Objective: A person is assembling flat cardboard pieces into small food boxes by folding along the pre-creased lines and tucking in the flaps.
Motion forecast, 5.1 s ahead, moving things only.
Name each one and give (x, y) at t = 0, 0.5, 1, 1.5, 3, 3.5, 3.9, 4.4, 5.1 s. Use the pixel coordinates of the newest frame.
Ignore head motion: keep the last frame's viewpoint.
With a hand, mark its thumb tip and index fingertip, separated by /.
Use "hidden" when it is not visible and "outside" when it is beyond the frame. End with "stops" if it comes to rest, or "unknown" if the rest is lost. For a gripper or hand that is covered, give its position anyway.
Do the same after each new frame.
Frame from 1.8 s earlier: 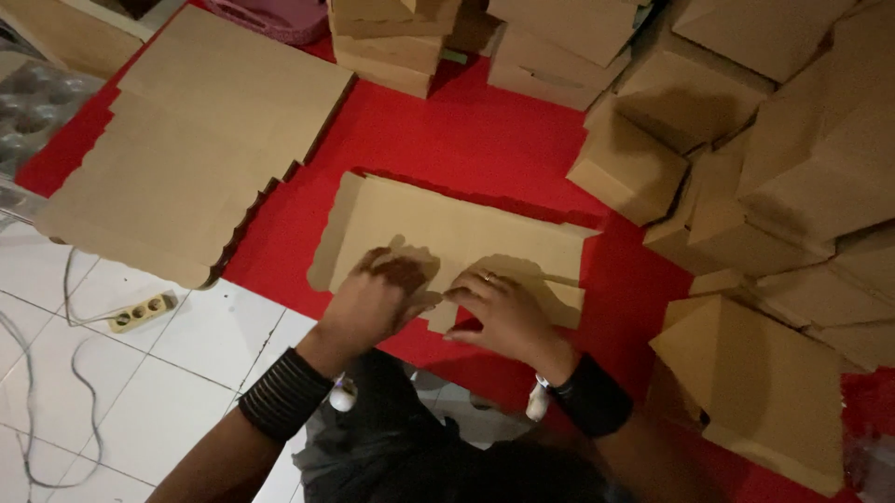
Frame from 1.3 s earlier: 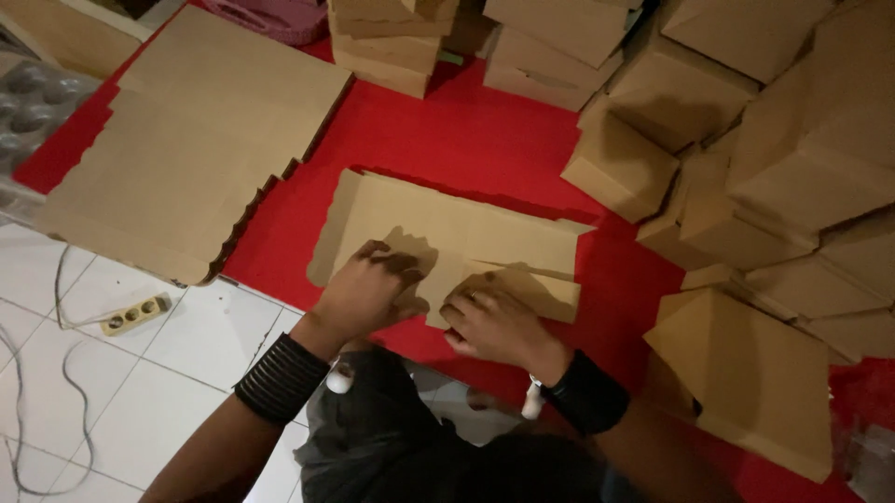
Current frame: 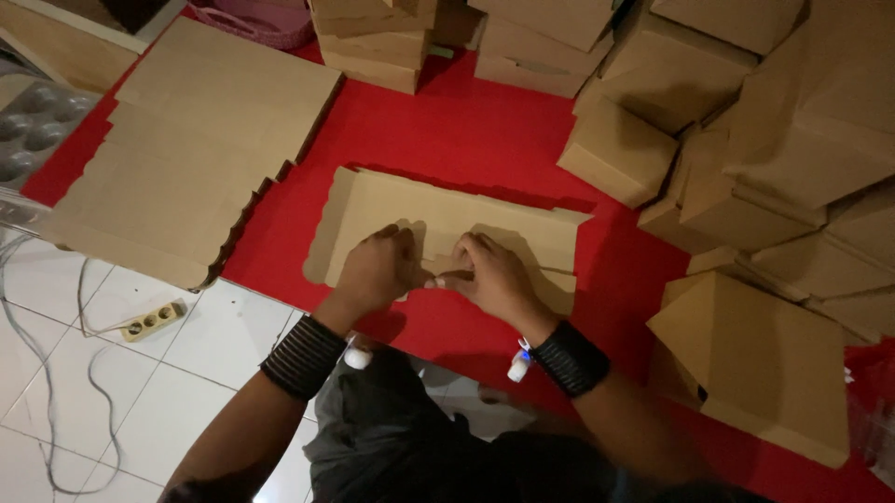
brown cardboard box blank: (445, 238) (464, 245) (460, 224) (458, 221) (458, 224) (456, 220) stops
left hand: (423, 281)/(409, 259) (372, 318)/(363, 251) (378, 275)/(370, 274) (382, 255)/(364, 243) (382, 271)/(344, 219) (342, 299)/(330, 262) (343, 259)/(333, 254) (344, 269)/(330, 257) (341, 251)/(332, 246)
right hand: (441, 285)/(455, 259) (471, 293)/(471, 259) (407, 289)/(406, 264) (414, 267)/(418, 244) (412, 270)/(422, 239) (418, 276)/(417, 243) (404, 263)/(401, 245) stops

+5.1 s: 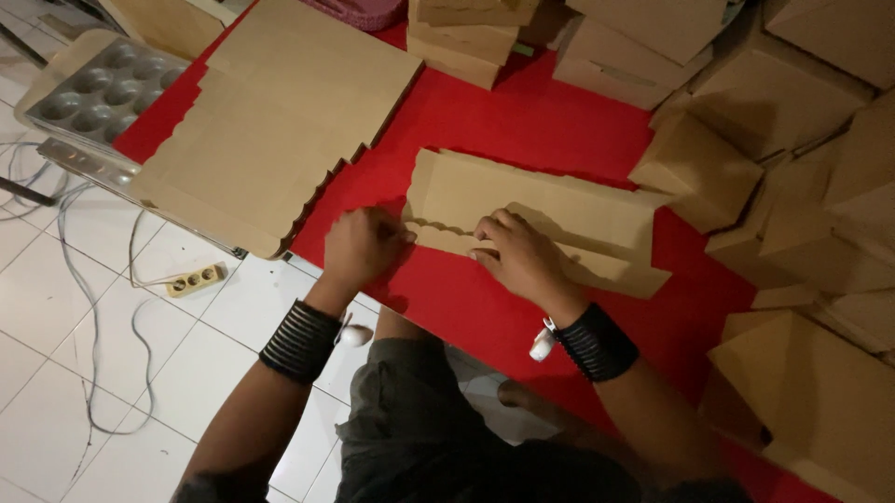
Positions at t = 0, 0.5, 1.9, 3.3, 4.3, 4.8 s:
brown cardboard box blank: (534, 219) (532, 221) (545, 225) (511, 255) (528, 315) (520, 320)
left hand: (411, 241)/(401, 234) (404, 236)/(388, 229) (553, 271)/(552, 235) (600, 290)/(591, 260) (630, 247)/(615, 244) (602, 240)/(610, 237)
right hand: (477, 256)/(480, 242) (453, 264)/(432, 253) (655, 295)/(660, 264) (632, 300)/(619, 289) (615, 277)/(627, 250) (602, 281)/(612, 265)

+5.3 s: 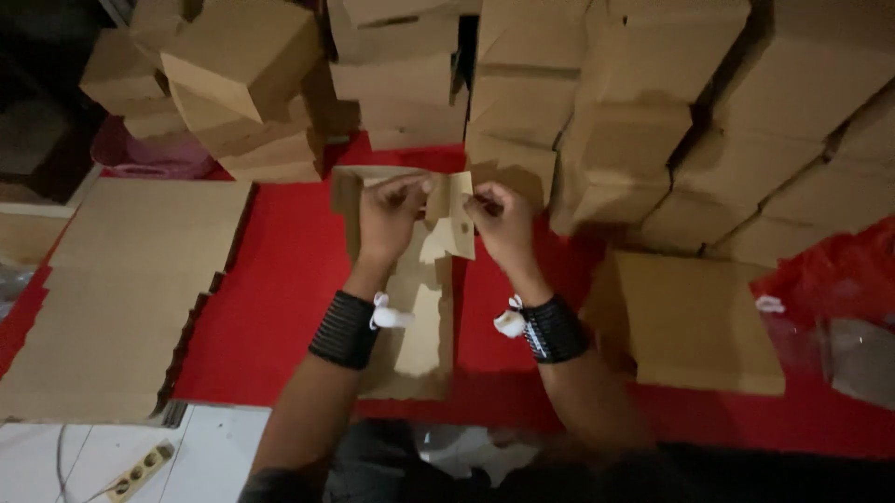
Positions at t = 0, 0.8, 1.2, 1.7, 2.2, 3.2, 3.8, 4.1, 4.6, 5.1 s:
brown cardboard box blank: (408, 284) (442, 239) (446, 224) (446, 233) (444, 230) stops
left hand: (426, 177)/(432, 171) (457, 149)/(458, 141) (467, 141)/(468, 133) (470, 139)/(472, 134) (462, 136)/(467, 137) (459, 143)/(466, 142) (457, 139)/(463, 139) (457, 141)/(461, 142) (469, 151)/(469, 137) (467, 151)/(467, 144)
right hand: (461, 202)/(469, 193) (478, 146)/(481, 150) (477, 142)/(482, 144) (478, 150)/(484, 154) stops

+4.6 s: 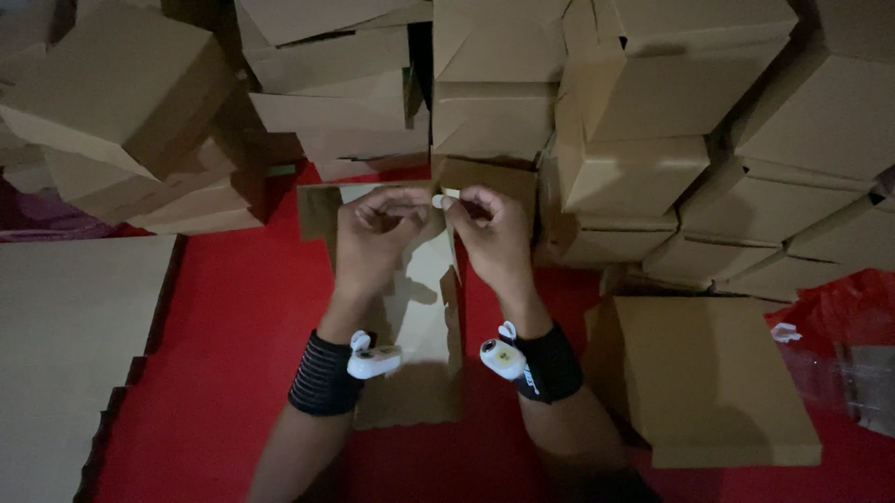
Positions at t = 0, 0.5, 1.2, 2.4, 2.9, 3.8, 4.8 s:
left hand: (429, 209)/(428, 191) (426, 208)/(426, 198) (436, 204)/(433, 189) (432, 201)/(436, 193) (411, 192)/(426, 182) (419, 206)/(433, 207) (425, 206)/(430, 194)
right hand: (440, 201)/(449, 200) (441, 201)/(447, 204) (438, 200)/(455, 195) (445, 202)/(456, 196) (429, 207)/(436, 198) (423, 213)/(440, 210) (433, 203)/(432, 201)

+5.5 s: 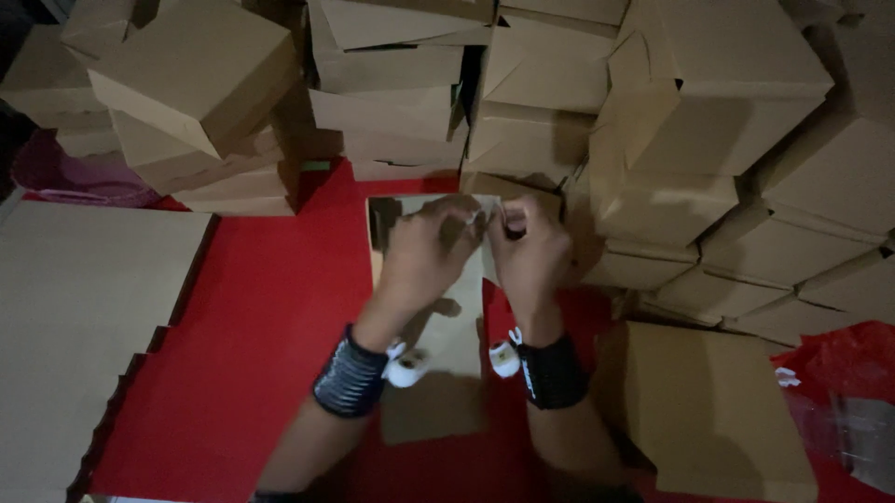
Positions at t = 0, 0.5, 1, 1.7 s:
brown cardboard box blank: (434, 310) (453, 304) (449, 295) (444, 274)
left hand: (474, 230)/(480, 220) (463, 236)/(468, 215) (431, 197)/(432, 221) (460, 207)/(447, 244)
right hand: (498, 210)/(504, 210) (472, 212)/(457, 206) (457, 270)/(478, 203) (465, 227)/(474, 221)

